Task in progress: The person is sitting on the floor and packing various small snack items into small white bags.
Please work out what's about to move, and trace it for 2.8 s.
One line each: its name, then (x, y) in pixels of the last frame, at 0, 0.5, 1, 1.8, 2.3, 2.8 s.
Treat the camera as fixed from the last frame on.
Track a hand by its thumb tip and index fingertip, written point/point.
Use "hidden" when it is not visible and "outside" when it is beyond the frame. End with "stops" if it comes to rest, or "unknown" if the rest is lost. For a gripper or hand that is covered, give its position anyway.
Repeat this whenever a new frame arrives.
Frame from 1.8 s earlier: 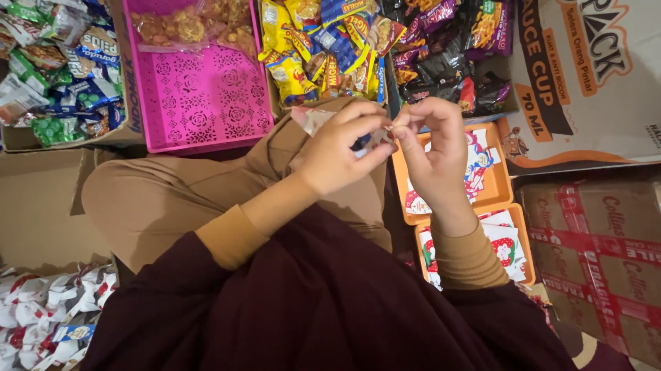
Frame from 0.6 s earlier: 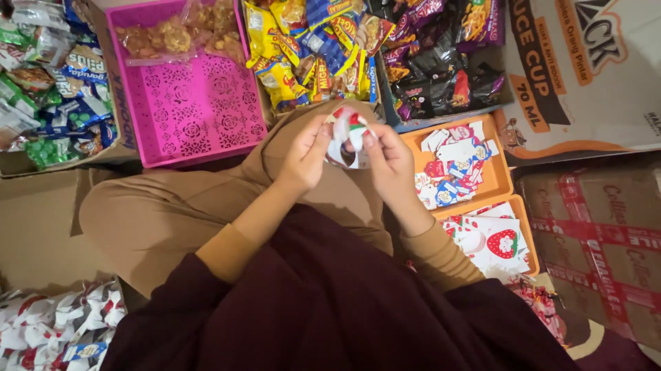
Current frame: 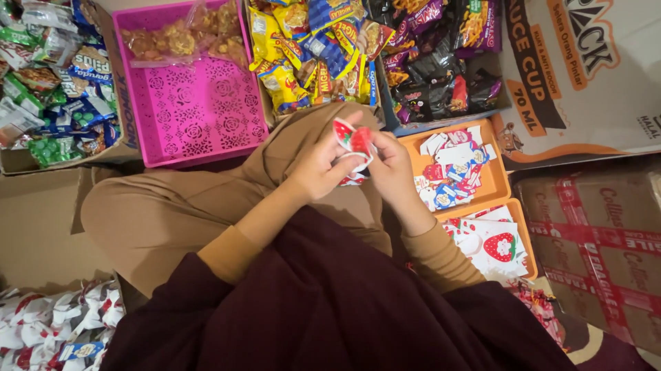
white strawberry-print bag: (352, 150) (351, 159) (349, 162) (346, 165) (340, 163) (348, 172)
left hand: (360, 160)/(356, 113) (365, 159)/(353, 149) (354, 144)/(351, 138) (342, 133)/(346, 133) (324, 121)/(324, 125) (355, 197)/(358, 134)
right hand: (362, 145)/(353, 140) (365, 138)/(369, 132) (360, 163)/(355, 162) (349, 159)/(353, 150) (366, 176)/(369, 176) (386, 180)/(384, 161)

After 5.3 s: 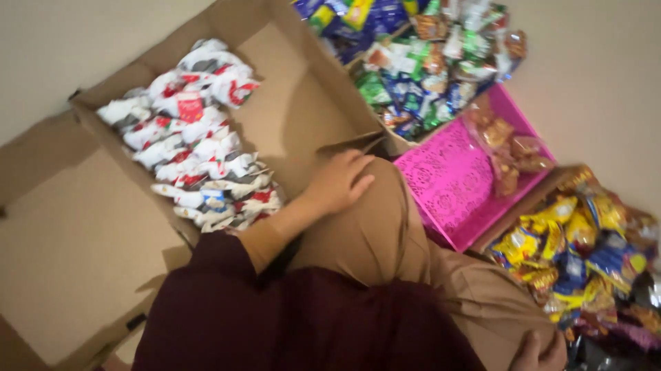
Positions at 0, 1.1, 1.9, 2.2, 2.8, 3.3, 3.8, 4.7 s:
white strawberry-print bag: hidden hidden outside outside outside (491, 341) (472, 327) (497, 352)
left hand: (370, 181)/(371, 159) (406, 171)/(390, 153) (430, 191)/(425, 181) (492, 284)/(496, 279) (544, 365)/(555, 357) (517, 326)/(526, 316) (481, 303)/(484, 301) (473, 370)/(493, 325)
right hand: (529, 333)/(557, 330) outside outside outside outside (513, 337)/(540, 333) (520, 325)/(537, 312) (513, 328)/(523, 327)

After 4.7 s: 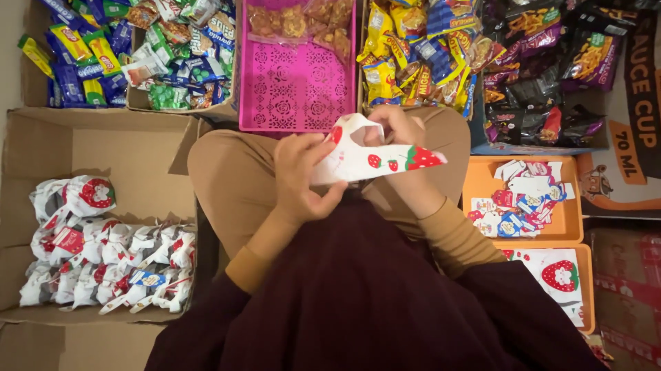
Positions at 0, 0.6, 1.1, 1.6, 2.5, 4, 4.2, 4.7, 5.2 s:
white strawberry-print bag: (364, 155) (349, 154) (342, 174) (346, 172) (335, 130) (339, 141) (341, 152) (329, 134) (333, 121)
left hand: (352, 183)/(331, 142) (333, 154)/(312, 119) (319, 143)/(321, 143) (358, 170)/(335, 137) (334, 153)/(326, 130) (294, 132)/(304, 123) (302, 144)/(306, 131) (350, 156)/(317, 127) (319, 131)/(305, 131)
right hand: (366, 128)/(368, 121) (346, 146)/(348, 130) (359, 140)/(354, 131) (357, 132)/(361, 124) (330, 137)/(341, 112) (345, 157)/(342, 145) (346, 163)/(341, 152) (353, 139)/(347, 130) (354, 116)/(365, 94)

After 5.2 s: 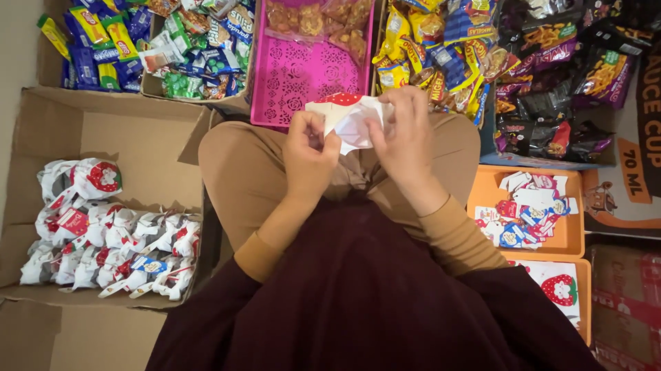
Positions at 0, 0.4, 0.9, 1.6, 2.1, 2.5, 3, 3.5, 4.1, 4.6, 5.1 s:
white strawberry-print bag: (348, 122) (344, 127) (320, 120) (291, 86) (281, 77) (278, 67) (274, 58) (255, 60) (242, 146) (253, 159) (256, 166)
clear packet of brown snacks: hidden hidden hidden hidden (320, 3) (322, 7) outside (251, 37) (230, 119) (255, 159) (260, 168)
left hand: (333, 131)/(320, 130) (327, 135)/(317, 130) (283, 117)/(302, 116) (261, 81)/(286, 72) (240, 65)/(263, 58) (239, 56)/(259, 49) (235, 51)/(255, 42) (235, 59)/(239, 52) (223, 133)/(209, 120) (224, 159)/(222, 154) (233, 169)/(229, 162)
right hand: (369, 119)/(383, 98) (361, 122)/(362, 111) (344, 111)/(348, 106) (302, 67)/(308, 55) (313, 25)/(320, 17) (307, 20)/(319, 11) (268, 7)/outside (268, 55)/(261, 27) (248, 131)/(232, 106) (275, 156)/(269, 153) (272, 169)/(272, 158)

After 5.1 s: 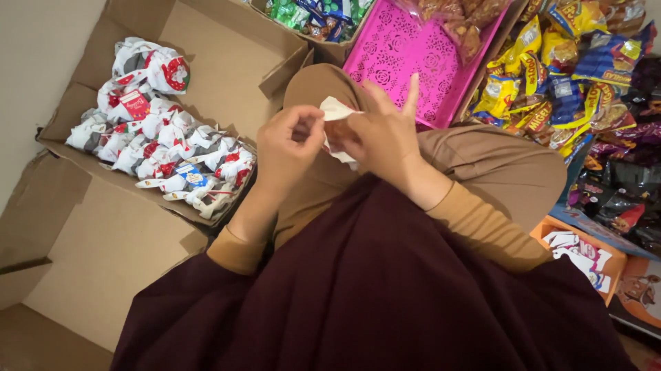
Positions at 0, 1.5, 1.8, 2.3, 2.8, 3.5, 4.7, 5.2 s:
white strawberry-print bag: (339, 129) (333, 96) (328, 116) (326, 105) (331, 98) (334, 108) (328, 102) (317, 121)
clear packet of brown snacks: (340, 132) (353, 93) (347, 96) (339, 100) (330, 105) (332, 116) (326, 108) hidden
blue and white snack packet: hidden hidden hidden hidden hidden hidden (387, 51) (316, 120)
left hand: (320, 124)/(321, 115) (343, 152)/(340, 150) (331, 103)/(325, 87) (327, 100)/(323, 97) (323, 93)/(319, 77) (306, 108)/(300, 110) (303, 112)/(296, 104) (301, 111)/(298, 113)
right hand: (346, 138)/(353, 127) (353, 111)/(369, 112) (328, 114)/(339, 121) (320, 137)/(320, 129) (346, 114)/(338, 109) (372, 58)/(360, 53) (399, 54)/(422, 19) (332, 108)/(315, 105)

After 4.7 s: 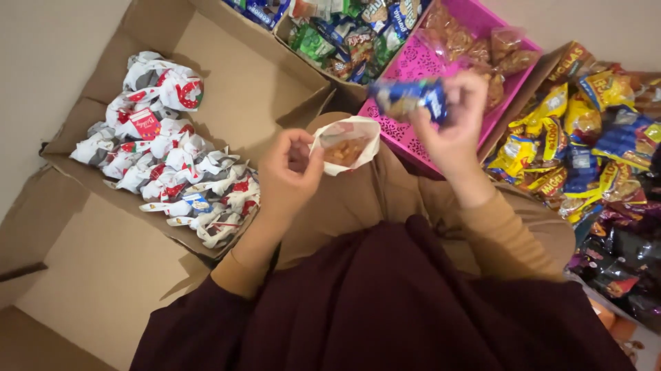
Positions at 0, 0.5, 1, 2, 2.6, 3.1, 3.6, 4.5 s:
white strawberry-print bag: (345, 144) (332, 163) (332, 156) (323, 153) (370, 101) (368, 82) (373, 76) (375, 90)
clear packet of brown snacks: (344, 153) hidden hidden hidden (368, 111) (372, 85) (375, 79) (367, 102)
blue and white snack packet: (410, 101) (334, 165) (336, 151) hidden (363, 92) (356, 72) (360, 67) hidden
left hand: (319, 151)/(313, 144) (317, 148)/(313, 149) (322, 154)/(318, 153) (315, 156)/(312, 155) (322, 107)/(324, 107) outside outside (368, 75)/(355, 60)
right hand: (421, 104)/(449, 78) (350, 154)/(335, 151) (351, 156)/(322, 128) (329, 142)/(326, 129) (405, 99)/(363, 87) (395, 69)/(371, 66) (389, 72)/(354, 48) (401, 75)/(381, 94)

